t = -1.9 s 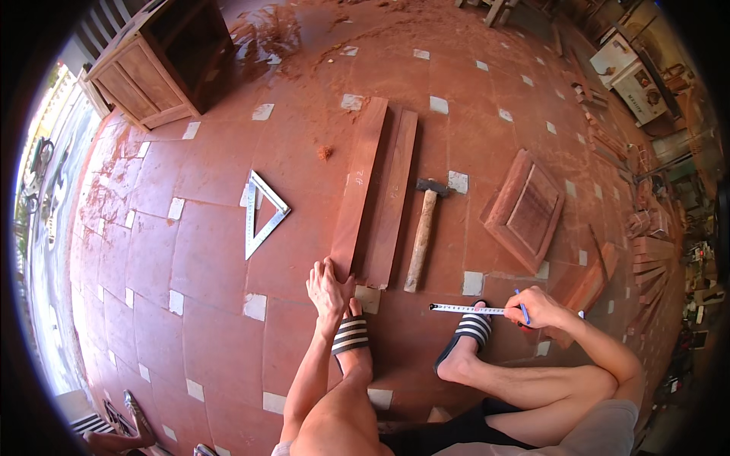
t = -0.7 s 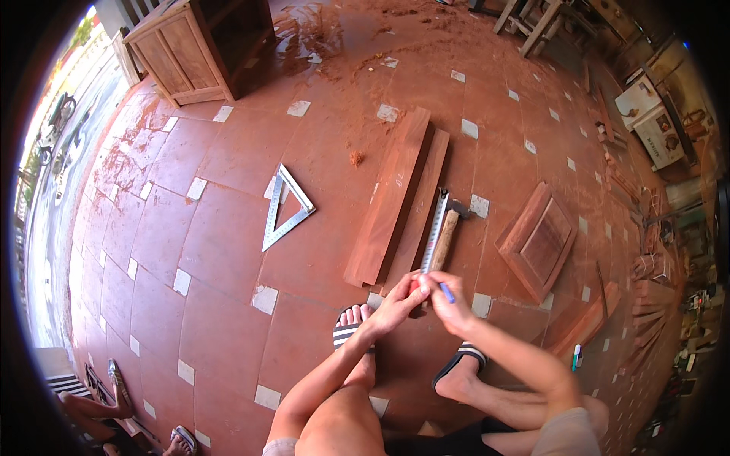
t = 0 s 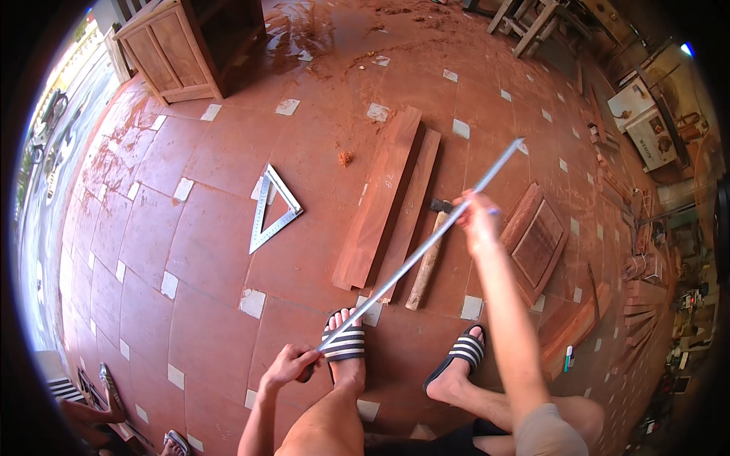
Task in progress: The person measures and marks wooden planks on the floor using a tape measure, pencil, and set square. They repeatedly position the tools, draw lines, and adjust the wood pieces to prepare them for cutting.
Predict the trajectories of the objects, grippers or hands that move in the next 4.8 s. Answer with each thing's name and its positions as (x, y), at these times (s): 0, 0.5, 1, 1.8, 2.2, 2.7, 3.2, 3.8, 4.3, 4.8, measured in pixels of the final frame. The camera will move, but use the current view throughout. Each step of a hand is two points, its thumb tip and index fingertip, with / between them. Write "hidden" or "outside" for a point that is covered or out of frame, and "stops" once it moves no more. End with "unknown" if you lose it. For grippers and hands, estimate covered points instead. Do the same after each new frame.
red tape measure: (306, 363) (349, 326) (357, 315) (357, 311) (354, 311) stops
blue pen: (490, 211) (384, 284) (390, 233) (401, 248) (402, 273) (391, 301) stops
left hand: (316, 352)/(322, 360) (353, 304)/(361, 313) (358, 292)/(366, 301) (355, 289)/(363, 297) (351, 291)/(358, 298) stops
right hand: (466, 192)/(463, 193) (364, 270)/(361, 277) (381, 226)/(377, 234) (393, 235)/(391, 241) (391, 262)/(393, 261) (381, 293)/(385, 283) stops

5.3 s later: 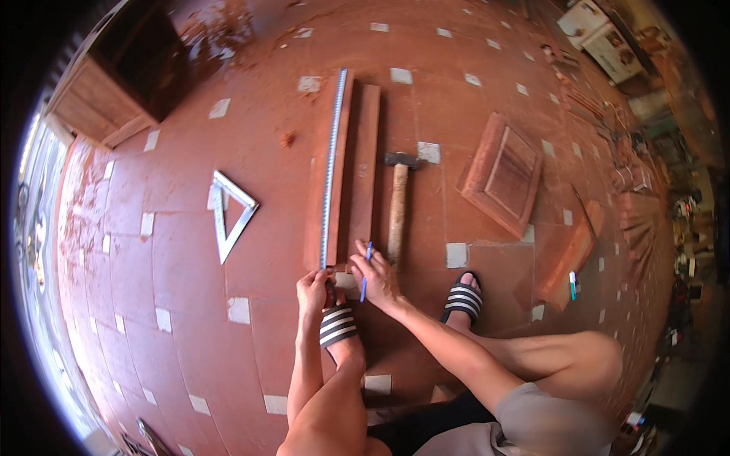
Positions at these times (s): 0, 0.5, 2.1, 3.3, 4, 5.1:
red tape measure: (328, 294) (321, 285) (274, 273) (277, 265) stops
long narrow wooden plank: (330, 164) (330, 164) (330, 164) (317, 193) (318, 182) (301, 314)
left hand: (323, 271)/(332, 272) (314, 262)/(325, 265) (279, 264)/(257, 257) (293, 287)/(310, 285) (326, 282)/(305, 253) (294, 362)/(280, 345)

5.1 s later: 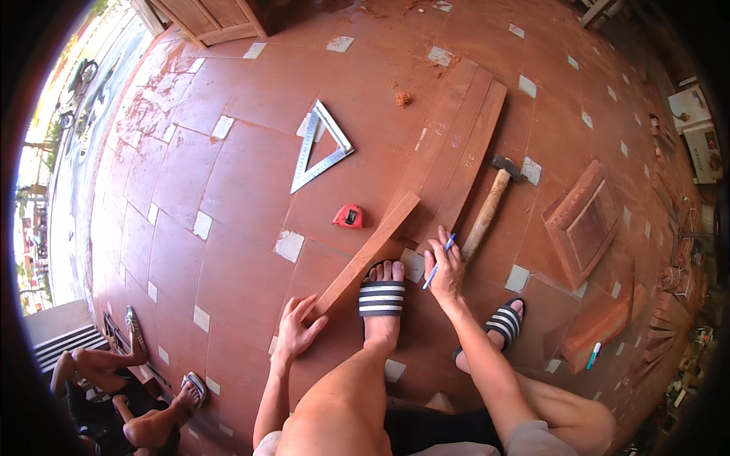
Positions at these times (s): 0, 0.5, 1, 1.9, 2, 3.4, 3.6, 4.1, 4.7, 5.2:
blue pen: (439, 261) (437, 261) (447, 255) (491, 244) (506, 244) (442, 265) (434, 273) (463, 249) (432, 237) (440, 239)
metal triangular set square: (321, 146) (319, 141) (312, 171) (452, 194) (470, 194) (391, 246) (392, 254) (400, 258) stops
long narrow wooden plank: (349, 274) (348, 276) (348, 276) (351, 271) (350, 278) (346, 288) stops
left hand: (321, 318)/(314, 296) (324, 172)/(320, 156) (323, 190)/(320, 188) (345, 291)/(337, 257) (348, 298)/(350, 264) (344, 291)/(332, 259) (368, 259)/(361, 227) (376, 252)/(373, 230) stops
right hand: (428, 252)/(432, 240) (427, 252)/(431, 240) (430, 244)/(438, 230) (480, 212)/(474, 233) (495, 213)/(488, 234) (422, 246)/(430, 261) (411, 258)/(421, 271) (454, 221)/(436, 226) (411, 230)/(410, 231) (421, 233)/(422, 237)

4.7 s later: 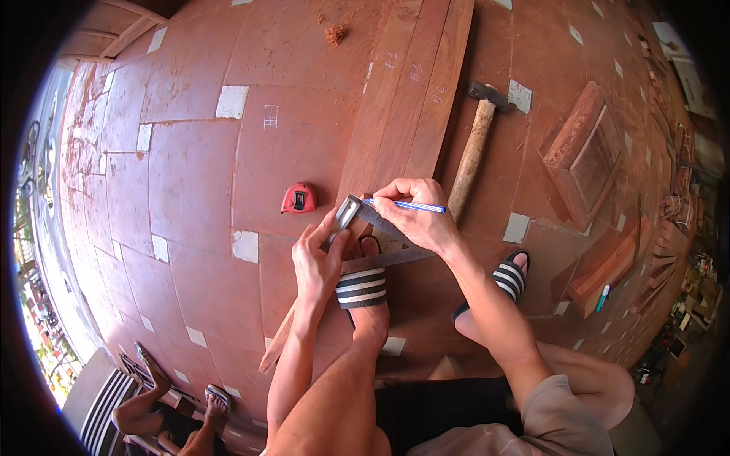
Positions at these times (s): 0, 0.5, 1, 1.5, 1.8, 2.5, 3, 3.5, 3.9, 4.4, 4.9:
red tape measure: (299, 198) (299, 198) (299, 198) (299, 198) (299, 198) (299, 198) (299, 198) (299, 199) (301, 223) (355, 207) (271, 187)
blue pen: (406, 205) (416, 206) (407, 203) (426, 252) (494, 202) (486, 201) (491, 203) (444, 197) (396, 175) (410, 220) (485, 171)
metal triangular set square: (367, 236) (366, 237) (365, 238) (362, 265) (451, 167) (462, 160) (460, 160) (461, 174) (451, 173) stops
long narrow wooden plank: (315, 283) (315, 283) (315, 282) (319, 283) (319, 273) (300, 215) (273, 181) (264, 189) stops
left hand: (344, 234)/(333, 210) (344, 232)/(334, 209) (344, 233)/(335, 209) (327, 265)/(311, 236) (316, 305)/(304, 270) (282, 242)/(290, 212) (258, 194)/(280, 171) (317, 209)/(287, 191) (306, 234)/(292, 209) (371, 217)/(365, 202) (292, 185)/(296, 166)
right hand: (376, 202)/(377, 201) (390, 203)/(393, 207) (381, 201)/(383, 203) (395, 225)/(399, 231) (480, 166)/(474, 172) (483, 179)/(493, 171) (484, 179)/(494, 169) (430, 178)/(441, 155) (379, 175)/(380, 149) (372, 206)/(367, 198) (451, 157)/(457, 139)

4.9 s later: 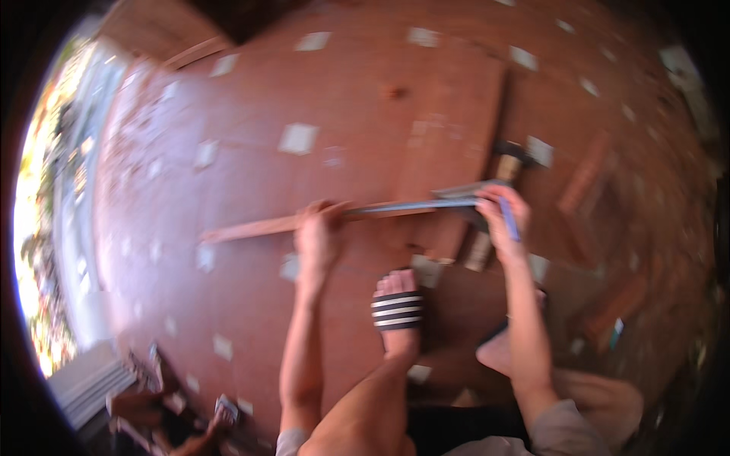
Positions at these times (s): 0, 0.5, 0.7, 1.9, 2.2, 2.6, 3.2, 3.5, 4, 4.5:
blue pen: (508, 218) (497, 214) (500, 214) (479, 203) (473, 202) (461, 203) (467, 201) (458, 201) stops
left hand: (346, 218)/(351, 202) (337, 215)/(336, 209) stops
right hand: (481, 206)/(486, 190) (473, 198)/(478, 186) (479, 194)/(482, 183) (444, 194)/(444, 195) (440, 197)/(440, 198) (431, 201)/(432, 199) (437, 200)/(438, 198) (429, 201)/(430, 200) stops

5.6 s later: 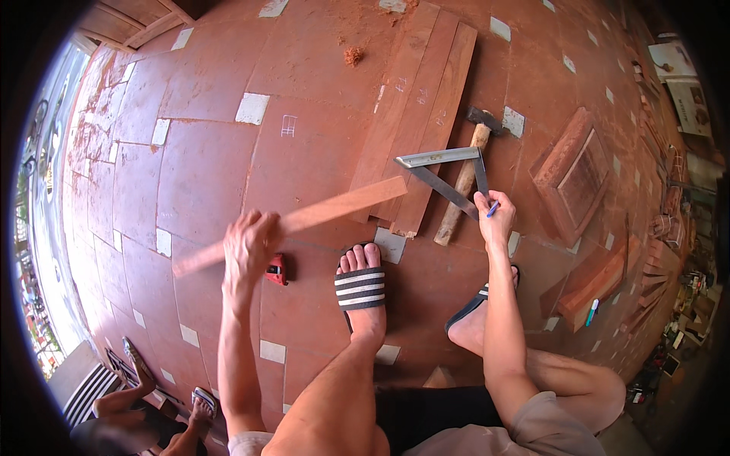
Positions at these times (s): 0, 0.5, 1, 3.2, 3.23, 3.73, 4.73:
blue pen: (493, 210) (468, 220) (398, 236) (479, 208) (481, 203) (484, 198) (627, 391)
metal triangular set square: (454, 178) (411, 185) (352, 232) (450, 160) (453, 158) (451, 158) (672, 261)
long narrow wooden plank: (290, 222) (315, 282) (315, 270) (309, 250) (306, 236) (286, 189) (683, 291)
left hand: (277, 236)/(274, 220) (320, 296)/(303, 278) (327, 239)/(310, 213) (297, 286)/(288, 264) (291, 274)/(286, 253) (273, 218)/(261, 201) (639, 335)/(639, 305)
right hand: (476, 193)/(486, 194) (443, 196)/(450, 194) (374, 229)/(384, 220) (465, 183)/(475, 180) (468, 183)/(478, 180) (474, 175)/(488, 166) (632, 385)/(636, 367)

